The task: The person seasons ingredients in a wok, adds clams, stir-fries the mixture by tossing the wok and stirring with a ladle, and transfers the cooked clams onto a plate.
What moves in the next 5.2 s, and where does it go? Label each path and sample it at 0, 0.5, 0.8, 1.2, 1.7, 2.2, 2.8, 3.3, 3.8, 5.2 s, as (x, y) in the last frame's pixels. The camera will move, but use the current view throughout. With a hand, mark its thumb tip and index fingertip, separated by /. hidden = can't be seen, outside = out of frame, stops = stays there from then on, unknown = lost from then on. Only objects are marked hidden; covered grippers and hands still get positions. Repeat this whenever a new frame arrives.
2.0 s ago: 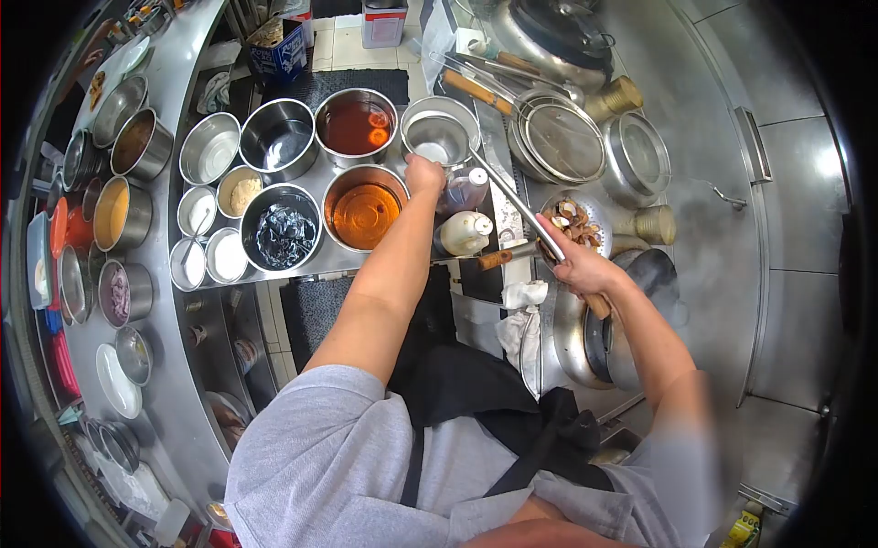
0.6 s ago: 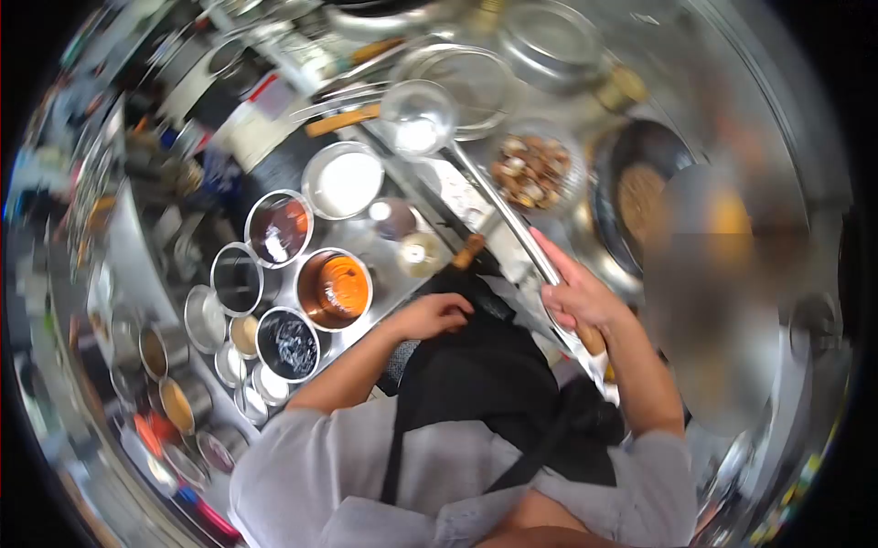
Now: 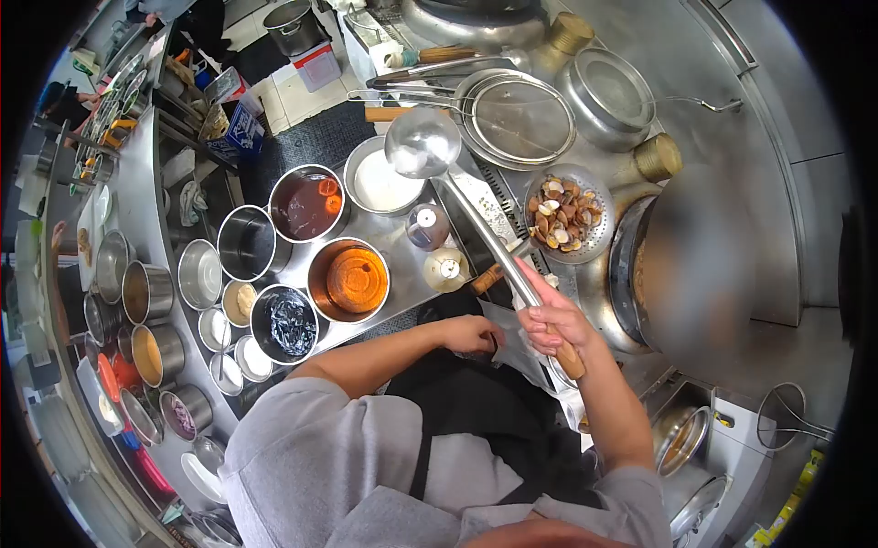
long steel ladle with wooden grip: (486, 233) (617, 247) (684, 183) (704, 294) (689, 379) (678, 372) (666, 352) (672, 342) (670, 343) (690, 361)
perforated steel skimmer with wooden handle: (568, 214) (568, 214) (568, 214) (568, 214) (568, 214) (568, 214) (568, 214) (570, 214) (573, 230) (643, 187)
left hand: (491, 350)/(499, 345) (459, 346)/(476, 340) (462, 363)/(481, 348) (484, 366)/(505, 352) (553, 339)/(564, 333) (545, 331)/(550, 326) (515, 300)/(522, 290) (502, 288)/(505, 260) (533, 307)/(531, 299) (588, 293)/(591, 267)
right hand: (532, 312)/(517, 263) (631, 326)/(627, 284) (680, 206)/(681, 187) (703, 331)/(706, 302) (683, 412)/(687, 388) (646, 408)/(669, 387) (648, 396)/(662, 373) (650, 382)/(661, 362) (642, 372)/(668, 357) (651, 407)/(678, 392)

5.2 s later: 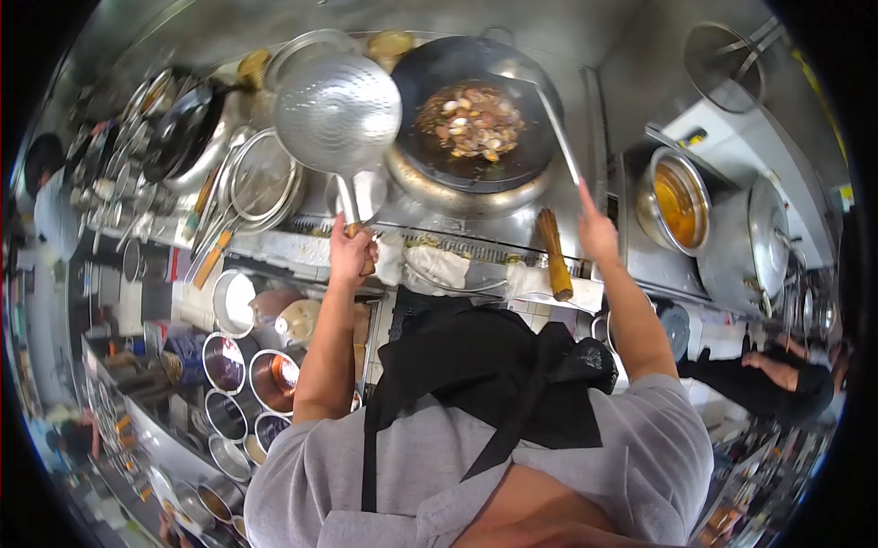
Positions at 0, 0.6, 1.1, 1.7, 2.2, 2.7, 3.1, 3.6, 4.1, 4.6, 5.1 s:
long steel ladle with wooden grip: (562, 145) (560, 159) (563, 164) (650, 221) (682, 257) (610, 220) (552, 207) (551, 235) (528, 173) (579, 168) (541, 175)
large black wok: (475, 114) (475, 114) (475, 114) (475, 114) (475, 117) (471, 126) (477, 125) (468, 140) (466, 156) (470, 146) (478, 131)
perforated steel skimmer with wooden handle: (338, 114) (359, 192) stops
small folded white cloth: (390, 258) (390, 258) (374, 231) (429, 197) (443, 190) (449, 207) (461, 198) (446, 215) (443, 270) (458, 263) (461, 227)
left hand: (371, 231)/(357, 213) (359, 276)/(338, 248) (376, 231)/(373, 214) (421, 176)/(444, 189) (445, 160)/(454, 178) (458, 188)/(462, 187) (470, 184)/(471, 187) (456, 193)/(460, 197) (455, 260)/(454, 251) (464, 253)/(463, 248) (466, 215)/(468, 214)
right hand: (583, 220)/(585, 181) (582, 239)/(583, 196) (584, 251)/(590, 207) (617, 284)/(648, 255) (661, 279)/(686, 256) (611, 313)/(631, 268) (612, 274)/(588, 218) (606, 312)/(594, 255) (576, 250)/(558, 199) (621, 249)/(603, 200) (591, 238)/(567, 195)

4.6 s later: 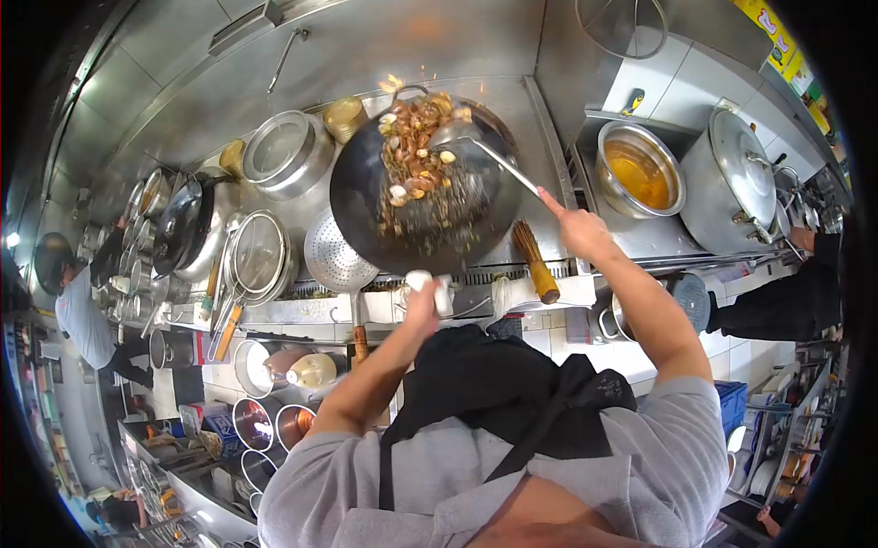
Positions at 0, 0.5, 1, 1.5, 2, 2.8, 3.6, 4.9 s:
long steel ladle with wooden grip: (512, 171) (481, 190) (488, 209) (516, 189) (444, 187) (471, 199) (480, 203) (509, 201)
large black wok: (425, 185) (427, 170) (423, 167) (415, 158) (418, 159) (421, 205) (412, 200) (416, 208)
small folded white cloth: (432, 290) (428, 258) (426, 242) (424, 228) (427, 230) (422, 310) (407, 297) (401, 285)
left hand: (436, 281)/(435, 277) (431, 246)/(432, 246) (428, 230)/(430, 231) (421, 209)/(430, 218) (431, 214)/(433, 217) (428, 293)/(428, 285) (413, 281)/(415, 279) (402, 264)/(404, 267)
right hand: (577, 233)/(544, 193) (545, 232)/(509, 200) (554, 247)/(517, 214) (552, 250)/(539, 207) (514, 219)/(476, 194) (534, 256)/(503, 218) (555, 256)/(517, 221) (580, 255)/(547, 205)

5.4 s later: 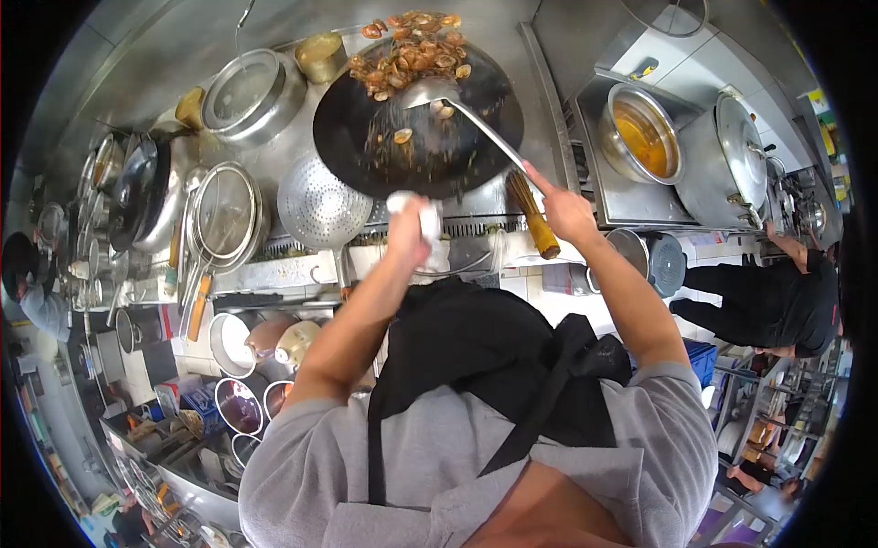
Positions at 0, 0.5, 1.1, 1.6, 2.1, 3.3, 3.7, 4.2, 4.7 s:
long steel ladle with wooden grip: (491, 137) (517, 162) (496, 136) (531, 165) (530, 179) (502, 156) (529, 186) (535, 176) (529, 131)
large black wok: (418, 125) (416, 103) (421, 142) (428, 126) (425, 131) (421, 105) (417, 119) stops
small folded white cloth: (421, 218) (430, 190) (431, 262) (433, 196) (426, 209) (433, 195) (426, 189) (418, 203) (415, 205)
left hand: (420, 198)/(422, 202) (427, 172)/(434, 176) (441, 250)/(441, 243) (428, 173)/(434, 178) (425, 186)/(427, 191) (433, 182)/(435, 183) (429, 171)/(430, 173) (414, 184)/(417, 188) (416, 183)/(416, 188)
right hand: (551, 204)/(528, 163) (583, 220)/(552, 180) (563, 198)/(537, 157) (603, 206)/(571, 163) (595, 220)/(568, 178) (569, 205)/(536, 167) (596, 237)/(570, 191) (602, 230)/(572, 181) (570, 197)/(554, 145)

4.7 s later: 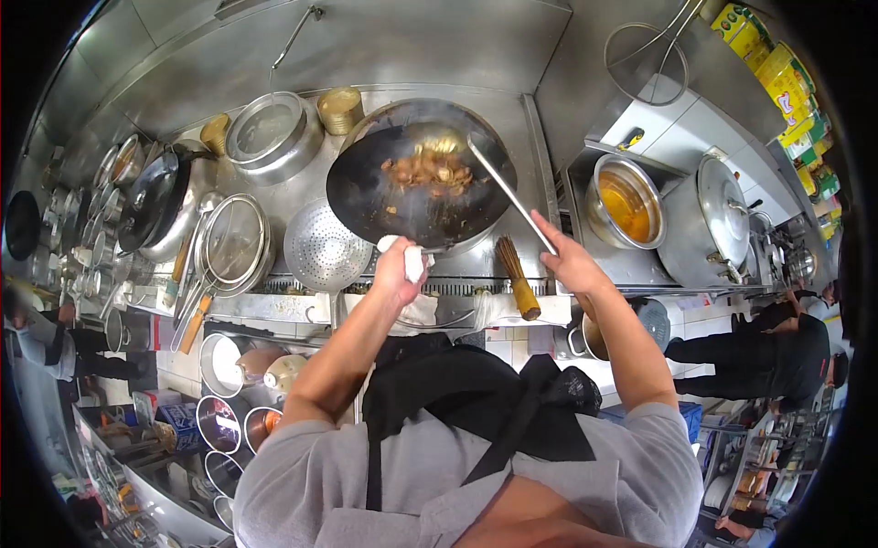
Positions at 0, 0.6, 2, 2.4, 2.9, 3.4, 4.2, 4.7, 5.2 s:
long steel ladle with wooden grip: (513, 200) (461, 236) (558, 360) (504, 241) (423, 216) (383, 387) (380, 441) (377, 414) (380, 390)
large black wok: (421, 185) (409, 176) (563, 259) (569, 216) (560, 219) (561, 228) (559, 233) (551, 207) (554, 208)
small folded white cloth: (409, 259) (393, 261) (453, 248) (486, 153) (513, 167) (514, 170) (511, 167) (500, 156) (508, 163)
left hand: (411, 240)/(411, 244) (404, 247)/(402, 248) (466, 253)/(468, 259) (495, 161)/(491, 164) (520, 174)/(518, 176) (519, 177)/(518, 180) (518, 175)/(514, 177) (503, 161)/(504, 165) (512, 168)/(512, 170)
right hand: (546, 259)/(534, 212) (471, 252)/(467, 232) (531, 402)/(551, 382) (442, 235)/(482, 265) (385, 190)/(406, 228) (375, 355)/(370, 397) (362, 400)/(366, 442) (345, 370)/(362, 410) (346, 343)/(361, 383)

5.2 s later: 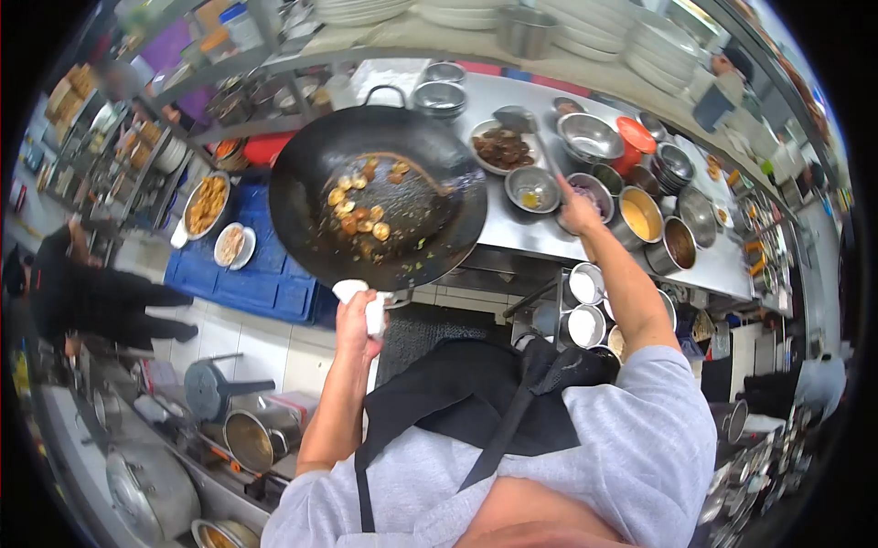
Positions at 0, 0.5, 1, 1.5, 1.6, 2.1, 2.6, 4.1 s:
long steel ladle with wooden grip: (551, 164) (538, 159) (499, 176) (428, 212) (422, 223) (412, 249) (403, 239) (538, 167)
small folded white cloth: (366, 304) (364, 298) (360, 295) (362, 297) (362, 297) (378, 273) (402, 272) (378, 282)
left hand: (369, 290)/(369, 292) (367, 284)/(367, 286) (366, 281)/(364, 280) (366, 284)/(367, 285) (366, 284)/(367, 285) (384, 257)/(384, 261) (406, 260)/(405, 260) (380, 265)/(380, 269)
right hand: (568, 210)/(562, 175) (556, 209)/(553, 175) (527, 219)/(527, 187) (460, 253)/(448, 211) (460, 266)/(445, 228) (438, 287)/(433, 250) (444, 265)/(423, 243) (546, 205)/(549, 172)

